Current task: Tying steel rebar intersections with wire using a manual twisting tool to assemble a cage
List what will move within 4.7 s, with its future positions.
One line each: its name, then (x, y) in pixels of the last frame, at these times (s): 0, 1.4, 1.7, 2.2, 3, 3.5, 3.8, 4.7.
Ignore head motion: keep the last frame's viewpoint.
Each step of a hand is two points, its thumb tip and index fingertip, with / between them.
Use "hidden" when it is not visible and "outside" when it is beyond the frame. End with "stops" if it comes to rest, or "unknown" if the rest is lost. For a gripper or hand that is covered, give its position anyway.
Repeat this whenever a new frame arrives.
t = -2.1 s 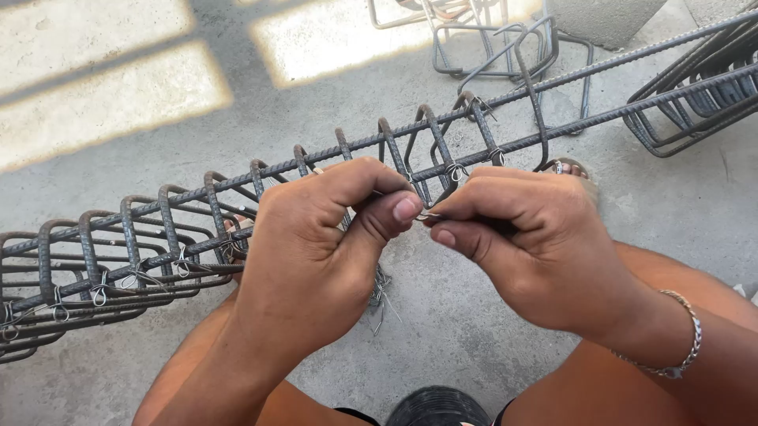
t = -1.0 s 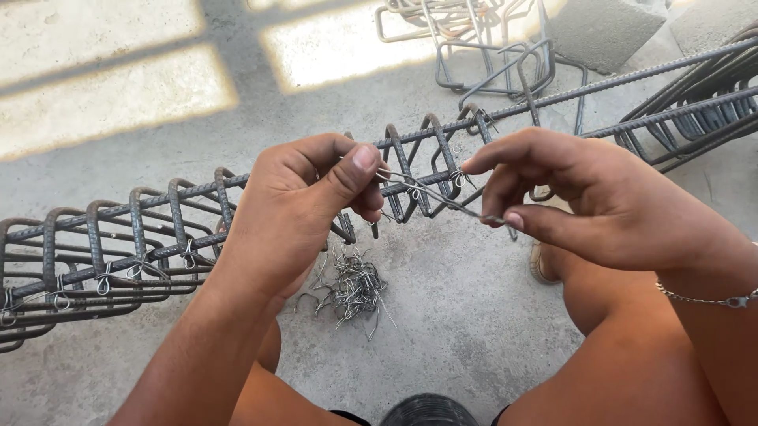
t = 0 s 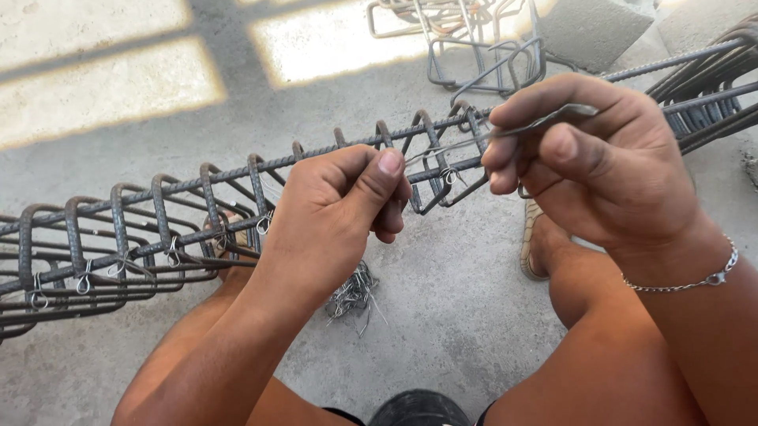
doubled steel tie wire: (476, 141) (462, 200) (432, 204) (431, 220) (446, 184) (460, 173) (481, 173) (486, 182)
left hand: (396, 153)/(408, 207) (433, 218)/(423, 242) (415, 218)/(397, 241) (412, 232)/(402, 261) (428, 205)/(442, 237) (456, 190)/(485, 202) (460, 197)/(484, 223) (458, 223)/(470, 248)
right hand: (555, 143)/(507, 115) (486, 198)/(469, 186) (451, 206)/(461, 196) (446, 217)/(486, 214) (467, 154)/(450, 135) (466, 138)/(452, 157) (554, 93)/(495, 126) (523, 137)/(486, 141)

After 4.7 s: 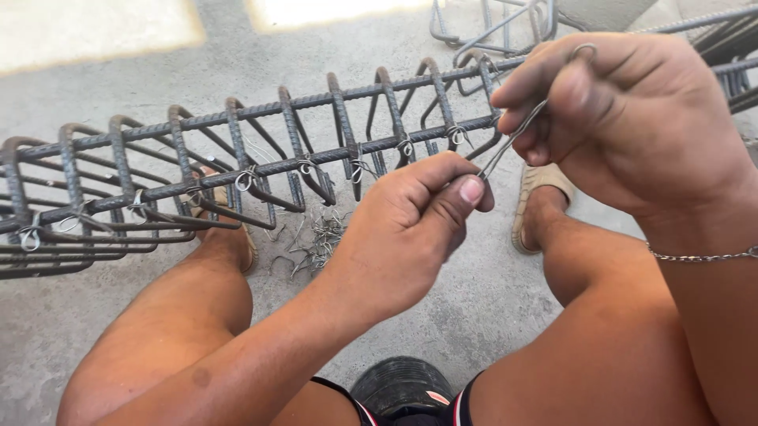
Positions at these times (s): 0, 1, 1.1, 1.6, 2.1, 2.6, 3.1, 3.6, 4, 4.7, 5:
doubled steel tie wire: (513, 137) (464, 151) (481, 110) (498, 84) (522, 121) (411, 71) (422, 67) (432, 63) (440, 57) (439, 51) (446, 53)
steel twisting hook with looped handle: (556, 75) (556, 75) hidden hidden hidden (546, 89) (550, 75) (550, 68) (544, 79) (541, 80) (537, 106)
left hand: (476, 184)/(487, 213) (434, 145)/(462, 201) (391, 95)/(432, 155) (473, 112)/(481, 104) (521, 154)/(539, 169) (412, 68)/(408, 63) (431, 104)/(436, 109) (419, 92)/(421, 107) (418, 91)/(416, 108) (437, 104)/(425, 106) (430, 69)/(429, 75)
right hand: (565, 83)/(516, 91) (441, 122)/(457, 125) (458, 96)/(466, 84) (520, 28)/(483, 65) (550, 25)/(513, 100) (535, 87)/(543, 63) (545, 84)/(551, 38) (554, 66)/(523, 43) (545, 74)/(516, 55) (518, 79)/(488, 64) (515, 128)/(493, 77)

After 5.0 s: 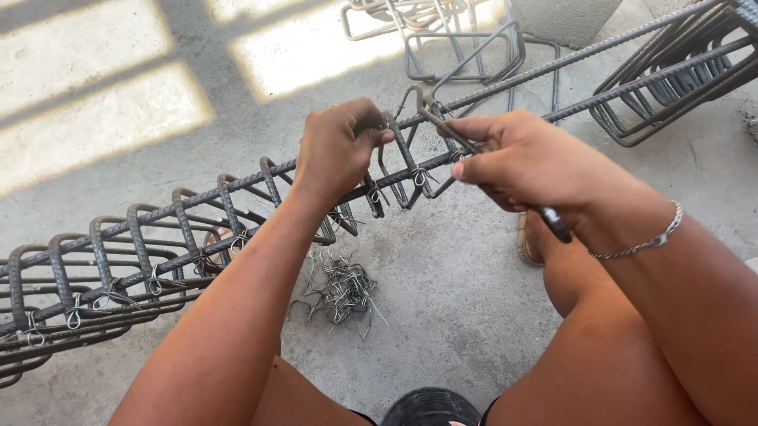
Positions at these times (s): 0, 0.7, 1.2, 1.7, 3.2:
doubled steel tie wire: (397, 112) (386, 132) (400, 125) (395, 120) (398, 127)
steel twisting hook with looped handle: (476, 150) (419, 201) (385, 266) (471, 166) (419, 181)
left hand: (386, 127)/(385, 133) (400, 114)/(392, 113) (421, 115)/(414, 109) (408, 102)/(399, 110) (409, 121)/(399, 128)
right hand: (457, 174)/(437, 129) (423, 276)/(410, 241) (440, 290)/(401, 261) (461, 177)/(446, 139) (427, 219)/(421, 163)

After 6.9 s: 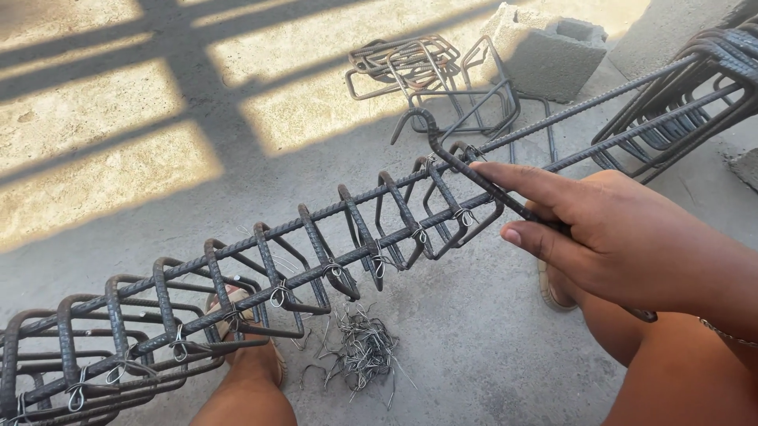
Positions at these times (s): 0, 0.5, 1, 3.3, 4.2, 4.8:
steel twisting hook with looped handle: (509, 201) (485, 194) (493, 185) (539, 227) (565, 215) (515, 177)
right hand: (512, 231)/(474, 173) (492, 223)/(458, 155) (509, 222)/(473, 152) (518, 241)/(489, 195) (535, 232)/(505, 180) (514, 191)/(502, 151)

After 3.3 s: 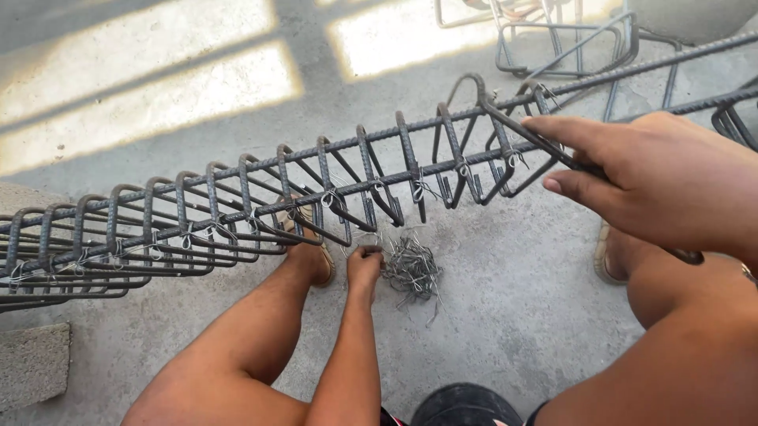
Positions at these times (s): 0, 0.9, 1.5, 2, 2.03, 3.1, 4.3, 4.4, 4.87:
steel twisting hook with looped handle: (563, 156) (592, 146) (578, 114) (553, 117) (553, 114) (554, 103) stops
bent steel tie wire: hidden hidden (451, 274) (471, 261) (466, 257) (471, 159) (449, 166) (447, 166) (457, 175)
left hand: (380, 265)/(383, 252) (408, 303)/(410, 306) (429, 271)/(464, 267) (458, 245)/(498, 230) (456, 237)/(495, 218) (439, 188)/(458, 189) (417, 216)/(438, 211) (417, 212)/(444, 207) (420, 200)/(453, 161)
right hand: (555, 179)/(541, 130) (578, 173)/(564, 115) (580, 133)/(582, 88) (548, 117)/(545, 99) (544, 120)/(539, 104) (515, 168)/(502, 172) (492, 204)/(494, 238) (497, 195)/(495, 228) (488, 224)/(526, 238)

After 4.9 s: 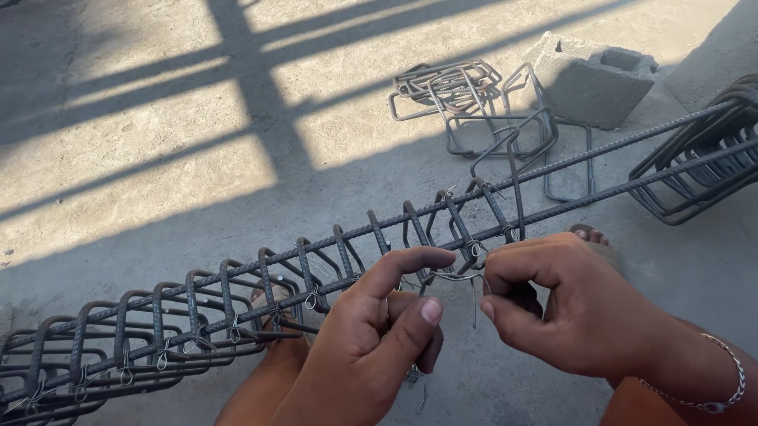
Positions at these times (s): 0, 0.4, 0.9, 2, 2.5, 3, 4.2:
bent steel tie wire: (456, 275) (458, 278) (455, 321) outside (450, 351) (449, 361) (425, 350)
left hand: (433, 307)/(452, 264) (440, 297)/(464, 295) (430, 341)/(429, 348) outside/(393, 400) (429, 401)/(401, 373) (419, 398)/(424, 358) (407, 378)/(393, 375)
right hand: (488, 314)/(525, 326) (496, 299)/(468, 275) (504, 331)/(480, 329) outside (462, 350)/(480, 349) (476, 367)/(466, 349) (450, 364)/(474, 360)

